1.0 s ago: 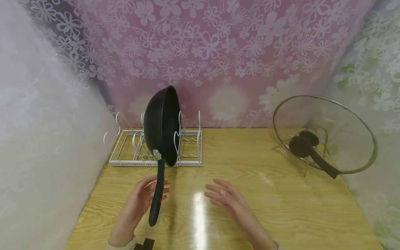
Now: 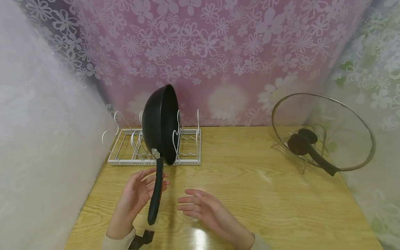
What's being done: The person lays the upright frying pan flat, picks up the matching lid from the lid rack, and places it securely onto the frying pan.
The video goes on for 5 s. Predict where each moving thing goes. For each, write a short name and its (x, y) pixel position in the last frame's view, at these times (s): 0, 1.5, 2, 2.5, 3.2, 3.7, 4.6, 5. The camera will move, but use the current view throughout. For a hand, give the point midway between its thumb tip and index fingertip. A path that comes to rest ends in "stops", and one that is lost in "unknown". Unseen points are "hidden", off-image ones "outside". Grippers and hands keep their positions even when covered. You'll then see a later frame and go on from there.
left hand: (156, 168) (166, 166) (172, 162) (172, 160) (170, 162) (173, 168) (174, 167) (173, 165)
right hand: (194, 192) (162, 194) (155, 196) (156, 193) (150, 201) (151, 203) stops

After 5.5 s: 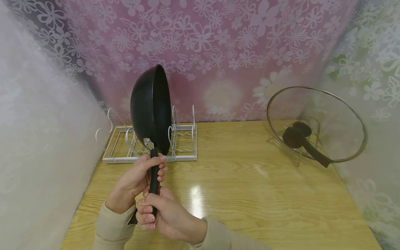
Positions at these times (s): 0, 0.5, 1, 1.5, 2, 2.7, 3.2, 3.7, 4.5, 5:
black frying pan: (151, 110) (149, 107) (147, 103) (144, 98) (141, 91) (140, 85) (141, 83) (145, 84) (150, 87) (154, 89)
left hand: (168, 160) (168, 159) (166, 158) (164, 156) (163, 153) (163, 152) (166, 153) (169, 154) (173, 153) (175, 154)
right hand: (148, 203) (149, 204) (147, 205) (145, 205) (141, 204) (141, 207) (142, 208) (145, 209) (149, 210) (151, 210)

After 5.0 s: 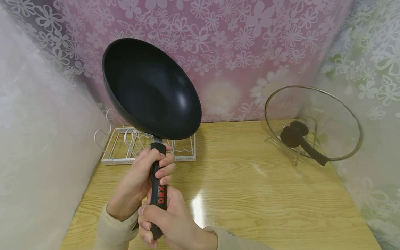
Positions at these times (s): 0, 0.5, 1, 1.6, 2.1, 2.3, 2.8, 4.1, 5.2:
black frying pan: (151, 90) (154, 95) (159, 97) (164, 101) (169, 107) (171, 109) (170, 112) (180, 112) (199, 112)
right hand: (149, 209) (149, 210) (150, 213) (148, 210) (152, 211) (165, 212) (211, 138) (235, 99) (256, 109)

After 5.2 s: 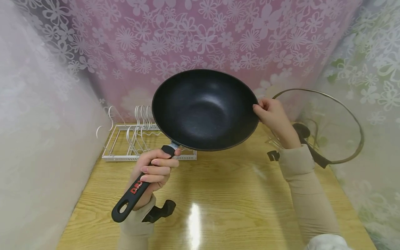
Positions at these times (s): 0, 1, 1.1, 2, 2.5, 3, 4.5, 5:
black frying pan: (205, 111) (227, 125) (229, 126) (242, 145) (242, 156) (242, 166) (238, 173) (237, 173)
left hand: (177, 153) (181, 163) (182, 164) (189, 172) (192, 179) (196, 184) (196, 187) (196, 188)
right hand: (261, 110) (286, 139) (289, 141) (297, 170) (293, 183) (290, 191) (283, 195) (282, 196)

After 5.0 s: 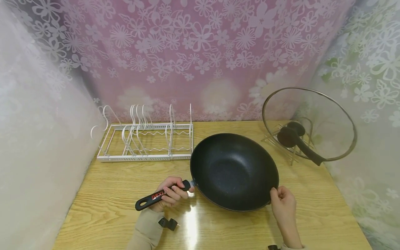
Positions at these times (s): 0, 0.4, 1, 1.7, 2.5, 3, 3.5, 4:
left hand: (192, 187) (192, 188) (190, 190) (189, 192) (189, 189) (190, 188) (193, 200) (197, 209)
right hand: (278, 194) (277, 195) (275, 198) (273, 200) (272, 201) (272, 201) (278, 197) (287, 186)

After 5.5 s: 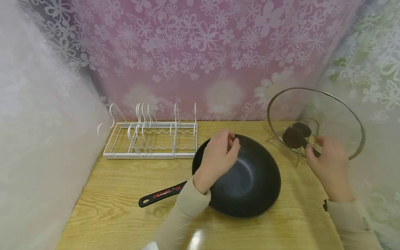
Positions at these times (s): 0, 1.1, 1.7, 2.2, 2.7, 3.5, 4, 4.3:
glass lid with black handle: (316, 126) (315, 125) (315, 126) (316, 126) (316, 123) (329, 111) (340, 102) (345, 99)
left hand: (241, 141) (281, 138) (290, 142) (291, 142) (290, 141) (290, 135) (294, 131) (290, 132)
right hand: (316, 143) (310, 149) (307, 149) (307, 149) (307, 149) (314, 143) (322, 139) (327, 142)

